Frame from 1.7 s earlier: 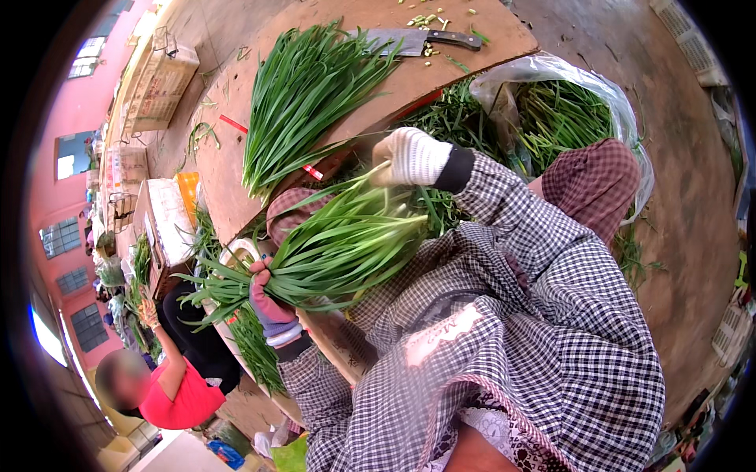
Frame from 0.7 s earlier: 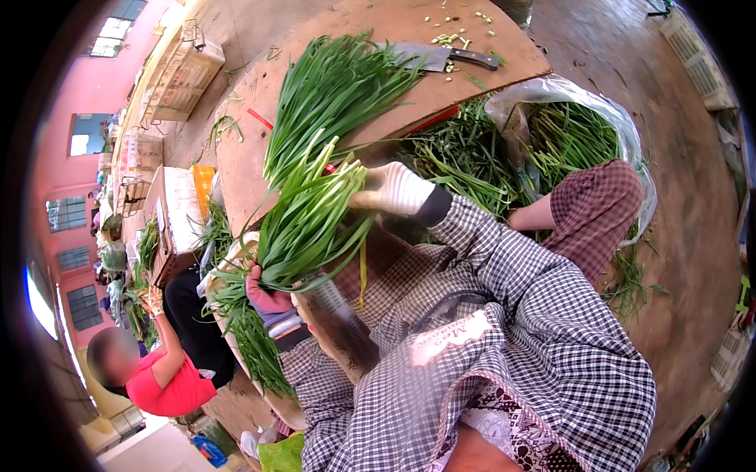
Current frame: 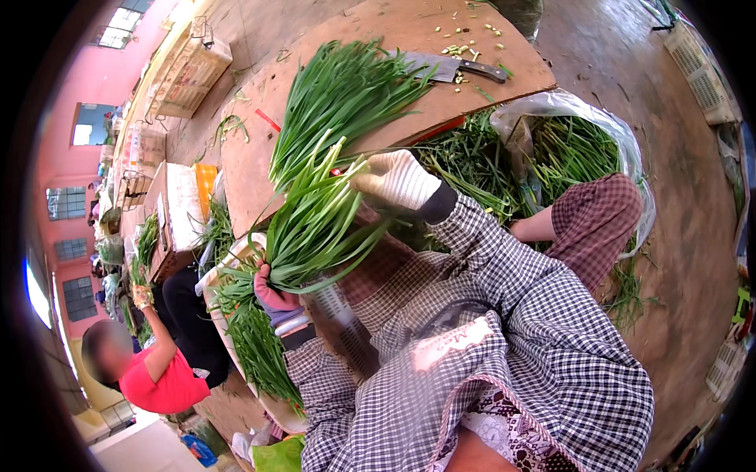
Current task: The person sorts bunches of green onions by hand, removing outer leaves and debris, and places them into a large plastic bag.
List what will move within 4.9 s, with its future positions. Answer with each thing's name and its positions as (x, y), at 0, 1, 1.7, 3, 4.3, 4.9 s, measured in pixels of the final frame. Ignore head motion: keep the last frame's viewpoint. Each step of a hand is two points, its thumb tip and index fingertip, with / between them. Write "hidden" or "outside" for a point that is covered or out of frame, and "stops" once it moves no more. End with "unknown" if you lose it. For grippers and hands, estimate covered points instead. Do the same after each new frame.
bunch of green onions: (310, 227) (302, 238) (321, 216) (335, 227) (336, 238) (337, 229)
left hand: (264, 268)/(262, 258) (274, 269)/(280, 256) (267, 249)/(270, 237) (271, 249)/(270, 238) (268, 248)/(268, 237) (264, 243)/(262, 233)
right hand: (355, 189)/(357, 185) (365, 168)/(361, 166) (381, 179)/(377, 179) (391, 172)/(386, 169) (447, 144)/(441, 142) (422, 200)/(416, 197)

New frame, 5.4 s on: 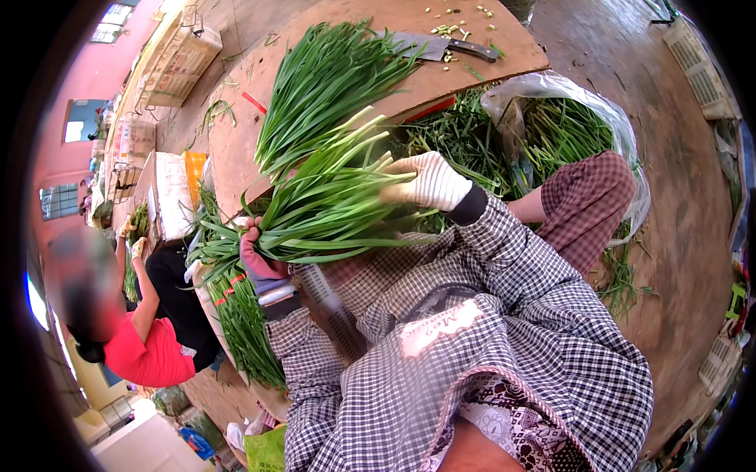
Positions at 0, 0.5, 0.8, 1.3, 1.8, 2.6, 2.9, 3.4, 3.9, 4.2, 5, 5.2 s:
bunch of green onions: (321, 206) (319, 204) (324, 197) (325, 197) (334, 193) stops
left hand: (253, 231)/(250, 220) (257, 237)/(255, 226) (263, 231)/(261, 220) (266, 222)/(265, 211) (262, 222)/(268, 212) (277, 229)/(269, 217) (284, 230)/(266, 215) (283, 226)/(267, 212) (287, 229)/(268, 214) (286, 229)/(267, 212) (268, 220)/(273, 211) (281, 231)/(266, 219)
right hand: (387, 189)/(382, 178) (428, 166)/(430, 164) (386, 194)/(403, 178) (388, 187)/(391, 171) (433, 163)/(440, 161) (425, 154)/(421, 157) (414, 149)/(410, 144) (431, 126)/(431, 128) (498, 149)/(504, 133) (398, 214)/(401, 188) (421, 168)/(416, 171) (484, 146)/(481, 149)

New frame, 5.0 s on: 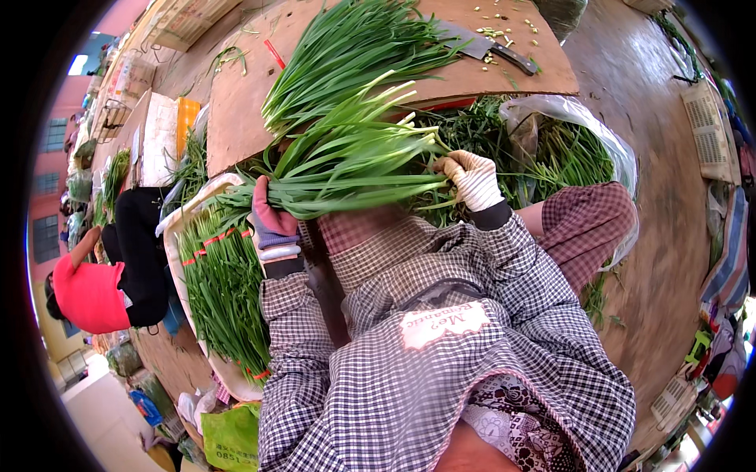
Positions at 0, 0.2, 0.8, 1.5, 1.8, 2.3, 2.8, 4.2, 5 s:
bunch of green onions: (345, 163) (334, 161) (331, 166) (332, 168) (333, 166) (334, 165) (332, 163) (323, 229) (436, 80)
left hand: (262, 182)/(268, 173) (273, 196)/(259, 180) (260, 195)/(257, 181) (253, 192)/(258, 181) (255, 191)/(258, 181) (253, 189)/(263, 179) (255, 187)/(264, 177) (231, 212)/(236, 204) (337, 45)/(342, 9)
right hand: (442, 159)/(435, 161) (503, 152)/(498, 154) (410, 193)/(406, 188) (412, 216)/(410, 206) (446, 183)/(449, 181) (431, 202)/(428, 204) (433, 209)/(430, 213) (450, 164)/(447, 159) (407, 116)/(408, 94)

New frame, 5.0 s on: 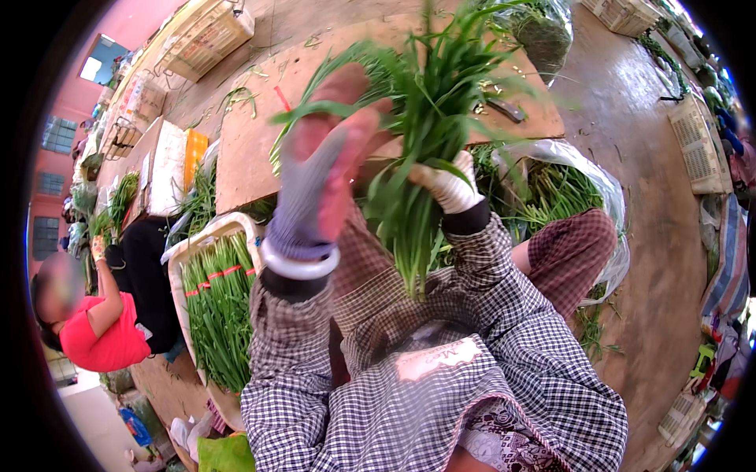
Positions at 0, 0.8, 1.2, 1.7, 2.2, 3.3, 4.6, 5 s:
bunch of green onions: (431, 136) (425, 144) (451, 136) (446, 150) (443, 152) (438, 163) (446, 160) (436, 146)
left hand: (345, 112)/(349, 74) (399, 192)/(438, 195) (451, 222)/(426, 185) (445, 223)/(451, 212) (437, 220)/(451, 222) (438, 230)/(446, 231) (442, 228)/(446, 237) (418, 220)/(423, 214)
right hand: (405, 169)/(406, 149) (467, 165)/(465, 158) (432, 202)/(440, 183) (444, 200)/(443, 192) (441, 195)/(441, 189) (445, 197)/(450, 198) (538, 133)/(538, 129) (438, 208)/(445, 213)

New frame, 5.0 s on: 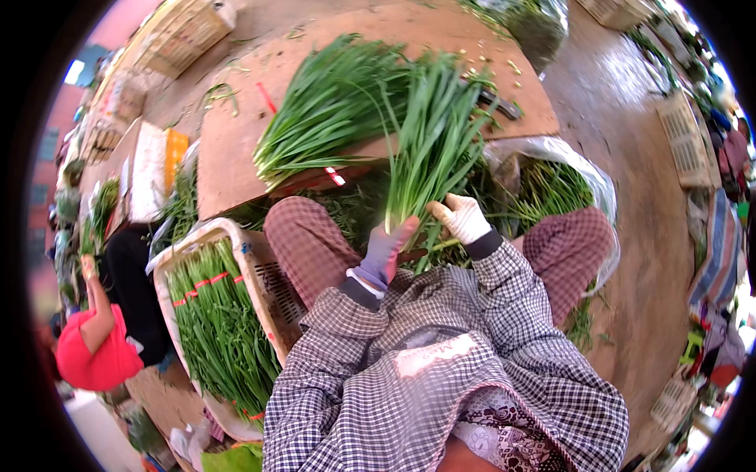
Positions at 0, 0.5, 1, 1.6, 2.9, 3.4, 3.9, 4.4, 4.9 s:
bunch of green onions: (428, 144) (408, 115) (329, 108) (340, 110) (328, 103) stops
bunch of green onions with yellowed leaves: hidden hidden hidden hidden (540, 208) (558, 198) (558, 200) (576, 204) (569, 209)
left hand: (412, 221)/(415, 213) (388, 202)/(387, 175) (274, 155)/(270, 153) (289, 143)/(268, 115) (524, 181)/(522, 172) (538, 173)/(546, 151) (556, 187)/(559, 180) (541, 194)/(547, 182) (548, 200)/(551, 190)
right hand: (431, 207)/(437, 212) (397, 173)/(396, 166) (328, 170)/(330, 155) (355, 164)/(356, 157) (546, 197)/(556, 175) (563, 203)/(575, 185) (559, 193)/(568, 181) (583, 204)/(590, 198) (581, 204)/(587, 197)

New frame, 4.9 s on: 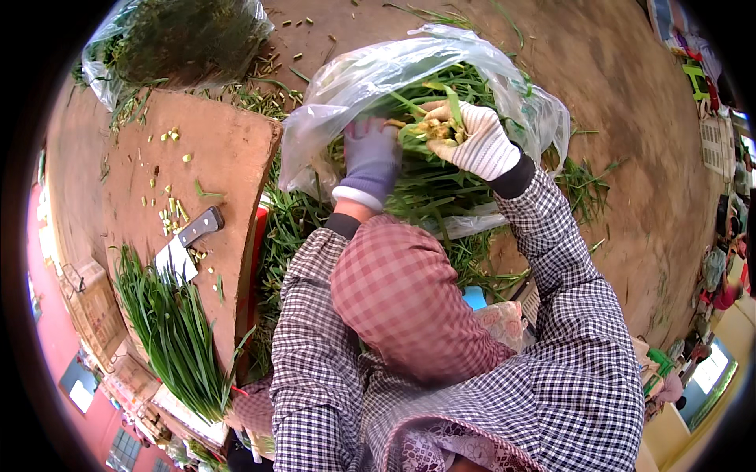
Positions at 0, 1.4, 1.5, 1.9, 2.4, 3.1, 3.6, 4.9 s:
bunch of green onions with yellowed leaves: (428, 142) hidden outside (238, 448) (247, 450) (153, 452) (100, 411) (316, 444)
left hand: (398, 144)/(390, 127) outside/(452, 464) outside (181, 410)/(177, 402) (210, 424)/(199, 401) (158, 436)/(139, 416) (121, 416)/(99, 386) (306, 468)/(301, 459)

